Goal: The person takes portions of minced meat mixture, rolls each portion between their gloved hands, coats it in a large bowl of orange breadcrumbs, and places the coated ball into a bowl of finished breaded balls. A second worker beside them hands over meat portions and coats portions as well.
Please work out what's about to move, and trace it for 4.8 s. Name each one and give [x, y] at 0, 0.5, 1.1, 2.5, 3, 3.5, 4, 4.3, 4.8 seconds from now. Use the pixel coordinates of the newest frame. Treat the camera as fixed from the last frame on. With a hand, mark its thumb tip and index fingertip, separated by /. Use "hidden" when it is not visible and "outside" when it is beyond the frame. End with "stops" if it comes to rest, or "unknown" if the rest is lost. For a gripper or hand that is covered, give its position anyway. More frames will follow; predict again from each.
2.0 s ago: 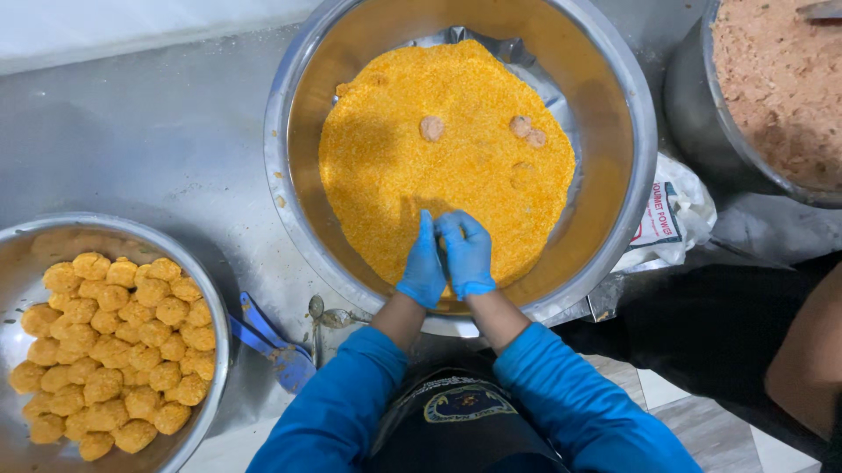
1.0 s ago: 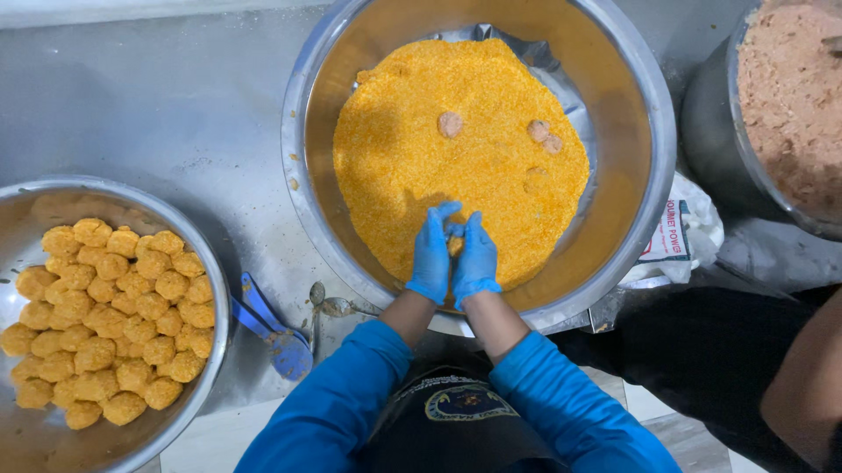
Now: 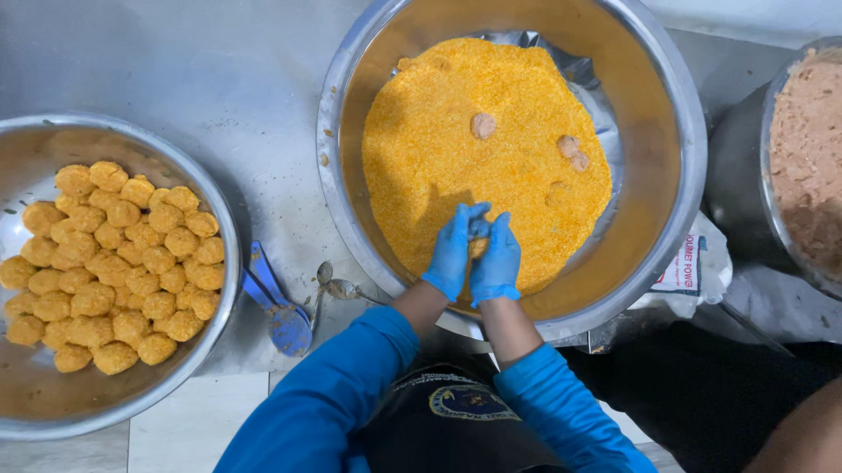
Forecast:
breaded meat ball: [478, 246] [479, 245] [482, 225] hidden hidden hidden hidden hidden hidden
left hand: [460, 210]/[485, 211] [460, 203]/[486, 210] [476, 195]/[496, 206] [407, 228]/[399, 209] [484, 252]/[489, 234] [472, 236]/[468, 235] [483, 222]/[491, 213] [474, 217]/[483, 205] [492, 226]/[492, 210]
right hand: [505, 213]/[479, 230] [511, 211]/[483, 226] [490, 213]/[486, 213] [448, 278]/[458, 255] [493, 243]/[485, 239] [497, 218]/[513, 222] [523, 227]/[503, 219] [489, 220]/[484, 213] [499, 218]/[476, 226]

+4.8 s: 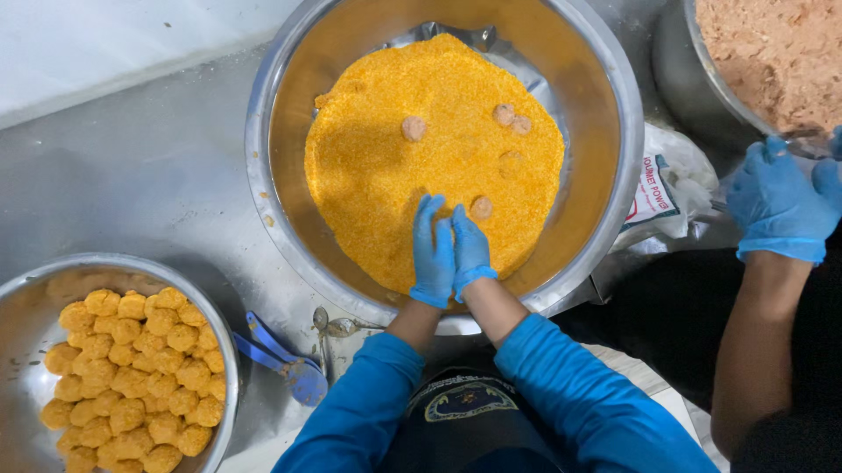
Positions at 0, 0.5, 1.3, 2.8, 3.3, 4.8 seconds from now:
breaded meat ball: hidden hidden [434, 235] [447, 241] [283, 264] hidden
left hand: [444, 220]/[440, 205] [440, 224]/[447, 212] [414, 214]/[438, 214] [445, 212]/[458, 214] [275, 226]/[304, 222] [443, 245]/[427, 231]
right hand: [460, 206]/[443, 222] [455, 214]/[434, 226] [466, 216]/[454, 211] [500, 205]/[479, 204] [488, 183]/[469, 199] [461, 231]/[457, 236]

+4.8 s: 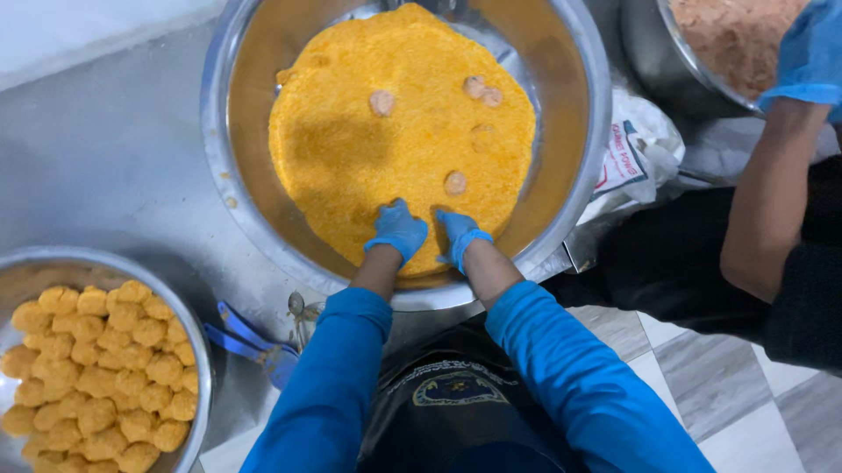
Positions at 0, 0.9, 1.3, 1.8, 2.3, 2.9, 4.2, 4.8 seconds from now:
breaded meat ball: [455, 183] [421, 198] [392, 203] [440, 179] [421, 196] [416, 202] [408, 199] [405, 196]
left hand: [417, 220]/[400, 208] [398, 173]/[416, 168] [373, 179]/[388, 179] [397, 180]/[409, 170] [431, 190]/[425, 175] [394, 180]/[408, 169] [390, 179]/[416, 175] [383, 174]/[412, 170]
right hand: [434, 205]/[430, 211] [424, 171]/[424, 155] [426, 195]/[418, 186] [424, 181]/[428, 169] [434, 169]/[411, 170] [425, 177]/[409, 182] [415, 180]/[411, 178] [422, 183]/[413, 181]

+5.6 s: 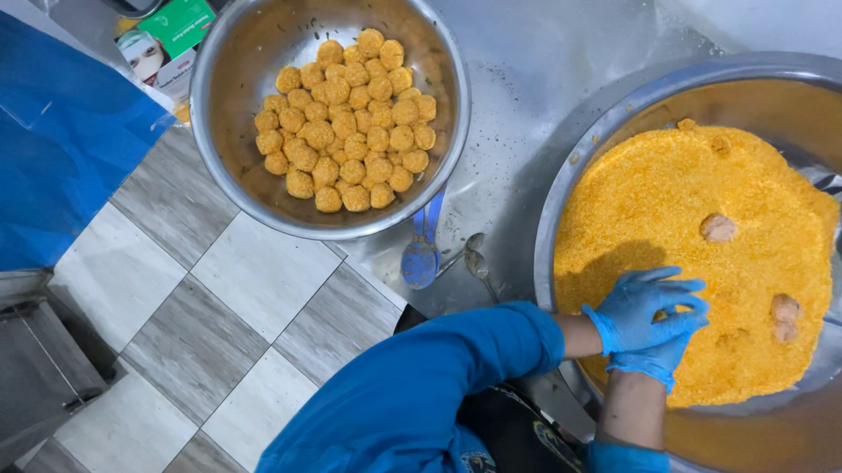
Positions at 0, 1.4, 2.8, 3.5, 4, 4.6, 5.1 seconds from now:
breaded meat ball: [664, 314] [626, 311] hidden hidden hidden hidden hidden
left hand: [691, 303]/[682, 309] [643, 277]/[653, 294] [424, 97]/[431, 95] [651, 334]/[651, 310] [600, 312]/[587, 284] [611, 284]/[622, 293] [612, 277]/[621, 279]
right hand: [703, 312]/[683, 287] [711, 347]/[687, 325] [620, 340]/[635, 331] [669, 333]/[649, 306] [737, 315]/[783, 331] [647, 304]/[644, 296] [620, 330]/[620, 309]

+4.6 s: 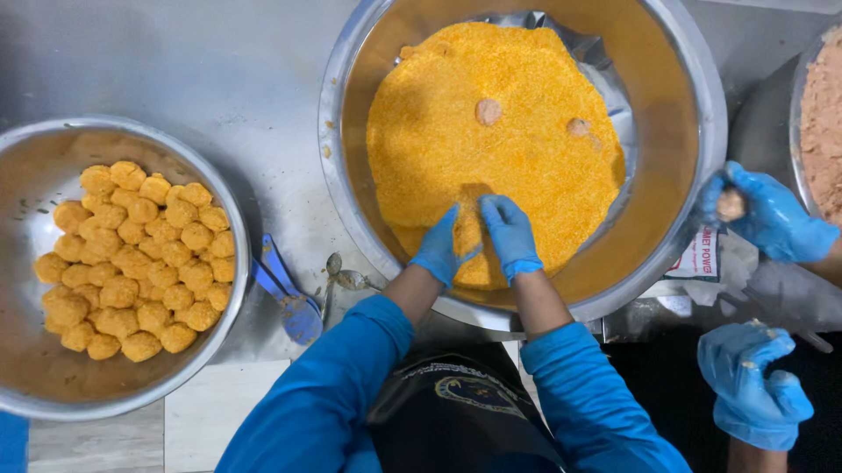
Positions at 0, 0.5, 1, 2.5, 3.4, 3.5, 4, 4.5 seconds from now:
breaded meat ball: [467, 230] [453, 229] [471, 234] [479, 236] [487, 229] [477, 234] [409, 204] [113, 240]
left hand: [453, 203]/[469, 202] [445, 199]/[454, 194] [458, 205]/[479, 207] [465, 210]/[485, 211] [475, 212]/[485, 196] [460, 203]/[474, 192] [396, 175]/[414, 176] [77, 207]/[93, 209]
right hand: [481, 200]/[480, 193] [476, 234]/[471, 217] [473, 223]/[477, 212] [504, 214]/[473, 210] [510, 219]/[485, 219] [507, 203]/[483, 215] [507, 222]/[491, 224] [442, 268]/[441, 260]

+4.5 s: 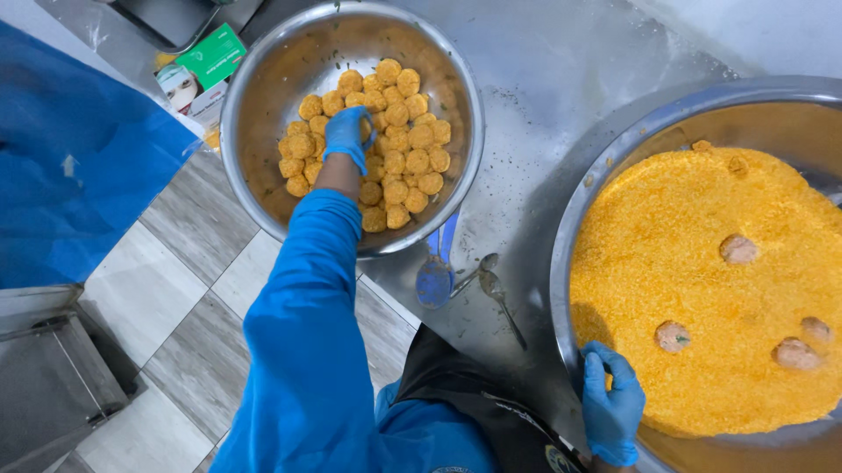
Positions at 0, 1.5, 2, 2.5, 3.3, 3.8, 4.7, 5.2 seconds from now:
breaded meat ball: [672, 336] hidden [597, 324] [623, 321] [608, 335] [623, 348] [605, 326] [620, 334]
left hand: [366, 89]/[373, 98] [616, 311]/[599, 292] [626, 301]/[641, 310] [626, 302]/[647, 311] [651, 345]/[659, 334] [659, 341]/[669, 341] [632, 307]/[644, 329] [650, 305]/[663, 335]
right hand: [591, 357]/[593, 348] [622, 315]/[682, 317] [629, 350]/[666, 333] [639, 342]/[664, 334] [662, 340]/[641, 317] [664, 349]/[643, 326] [667, 350]/[679, 351] [702, 395]/[699, 370]

